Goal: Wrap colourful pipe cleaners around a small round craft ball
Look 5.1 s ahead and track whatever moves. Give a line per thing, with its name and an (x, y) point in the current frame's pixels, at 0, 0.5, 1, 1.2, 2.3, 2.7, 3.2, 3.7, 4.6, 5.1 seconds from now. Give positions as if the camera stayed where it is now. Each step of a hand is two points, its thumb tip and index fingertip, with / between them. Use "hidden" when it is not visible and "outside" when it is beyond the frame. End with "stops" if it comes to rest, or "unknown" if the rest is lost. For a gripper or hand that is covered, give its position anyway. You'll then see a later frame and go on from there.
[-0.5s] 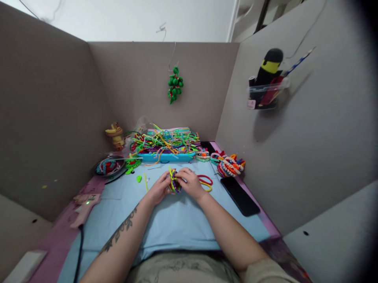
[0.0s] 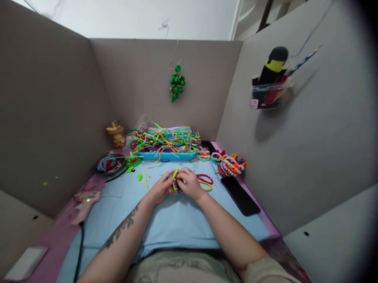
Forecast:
multicoloured pipe cleaner ball: (176, 182) (176, 181) (174, 178) (174, 178) (174, 177) (173, 172) (169, 174) (170, 176) stops
left hand: (174, 178)/(177, 172) (175, 178)/(177, 171) (177, 184)/(178, 173) (177, 183)/(177, 171) (177, 184)/(176, 170) (174, 178)/(168, 164) (168, 171)/(167, 165) (163, 168)/(172, 171) (177, 181)/(170, 167) (179, 183)/(173, 167)
right hand: (178, 178)/(175, 180) (180, 176)/(177, 176) (179, 173)/(180, 174) (185, 166)/(186, 165) (179, 175)/(180, 178) (179, 174)/(179, 177) (177, 174)/(173, 175) (177, 176)/(173, 170) (177, 177)/(177, 177) (177, 177)/(178, 176)

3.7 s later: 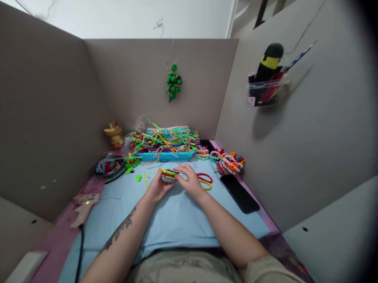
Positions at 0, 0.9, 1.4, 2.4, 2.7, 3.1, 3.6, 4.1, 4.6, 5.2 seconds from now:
left hand: (163, 168)/(171, 171) (176, 181)/(169, 167) (178, 183)/(172, 167) (177, 182)/(172, 167) (178, 184)/(175, 169) (177, 182)/(173, 168) (174, 179)/(169, 166) (173, 179)/(167, 164) (173, 179)/(167, 165) (174, 181)/(171, 167)
right hand: (176, 176)/(172, 170) (176, 177)/(176, 177) (176, 177)/(177, 176) (178, 175)/(177, 175) (178, 180)/(177, 182) (179, 177)/(178, 178) stops

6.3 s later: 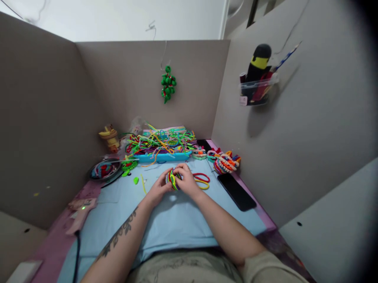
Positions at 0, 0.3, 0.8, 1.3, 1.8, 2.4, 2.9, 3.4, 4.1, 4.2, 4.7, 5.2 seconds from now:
multicoloured pipe cleaner ball: (172, 179) (173, 180) (175, 184) (169, 175) (168, 176) (169, 177) (170, 177) (169, 176) (165, 174) (166, 174) (169, 176) (171, 180)
left hand: (172, 182)/(172, 169) (172, 182)/(172, 170) (175, 184)/(177, 175) (173, 182)/(168, 168) (173, 184)/(169, 168) (171, 184)/(170, 169) (171, 185)/(172, 170) (173, 183)/(165, 169) (171, 179)/(162, 166) (170, 178)/(162, 165) (174, 186)/(168, 169) (175, 188)/(172, 170)
right hand: (175, 177)/(172, 175) (175, 178)/(173, 179) (181, 173)/(179, 172) (174, 176)/(172, 176) (172, 178)/(171, 176) (172, 179)/(173, 174) (174, 179)/(176, 173) (175, 174)/(173, 173) (178, 175)/(174, 175) (180, 173)/(176, 172) (176, 177)/(172, 178) (176, 181)/(171, 179)

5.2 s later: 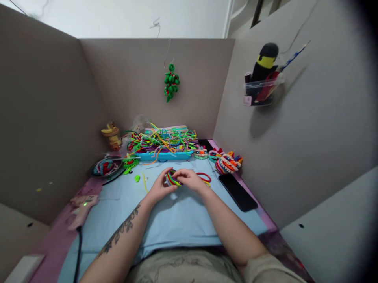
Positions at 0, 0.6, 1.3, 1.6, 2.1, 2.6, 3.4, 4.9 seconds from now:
multicoloured pipe cleaner ball: (172, 178) (178, 185) (172, 178) (171, 178) (171, 178) (169, 174) (172, 176) (169, 174)
left hand: (177, 186)/(173, 169) (174, 181)/(179, 178) (170, 175)/(170, 167) (171, 176)/(170, 167) (173, 178)/(170, 167) (173, 183)/(170, 167) (173, 184)/(171, 171) (173, 180)/(166, 166)

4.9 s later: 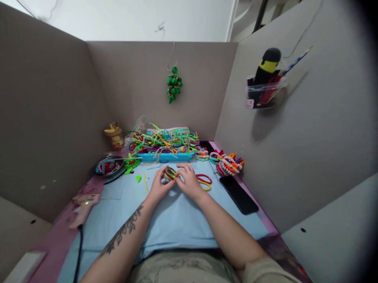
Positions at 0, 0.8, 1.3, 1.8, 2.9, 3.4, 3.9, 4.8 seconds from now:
left hand: (175, 181)/(168, 167) (174, 179)/(167, 166) (175, 180)/(167, 166) (173, 182)/(169, 167) (172, 186)/(177, 172) (176, 186)/(174, 171) (179, 185)/(174, 170) (177, 182)/(171, 170)
right hand: (177, 179)/(175, 178) (179, 174)/(178, 176) (179, 175)/(179, 178) (178, 177)/(178, 179) (179, 179)/(175, 178) (176, 177)/(178, 180) (182, 187)/(176, 177) (177, 182)/(179, 178)

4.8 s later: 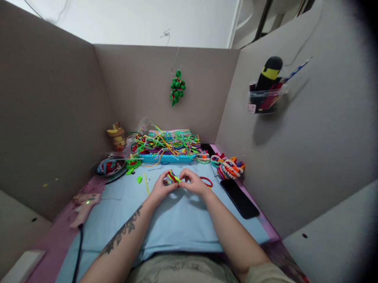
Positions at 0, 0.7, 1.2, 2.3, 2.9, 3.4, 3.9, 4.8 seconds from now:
multicoloured pipe cleaner ball: (172, 178) (177, 181) (178, 181) (171, 177) (172, 174) (174, 177) (176, 179) (178, 185)
left hand: (178, 184)/(172, 171) (180, 187)/(176, 172) (180, 188)/(177, 173) (177, 182)/(170, 169) (175, 181)/(169, 168) (178, 187)/(174, 172) (178, 187)/(174, 170) (177, 191)/(179, 175)
right hand: (178, 184)/(180, 180) (181, 174)/(179, 174) (179, 181)/(178, 182) (178, 178)/(177, 180) (180, 178)/(180, 180) (177, 184)/(179, 185) (179, 178)/(176, 174) (179, 185)/(179, 184)

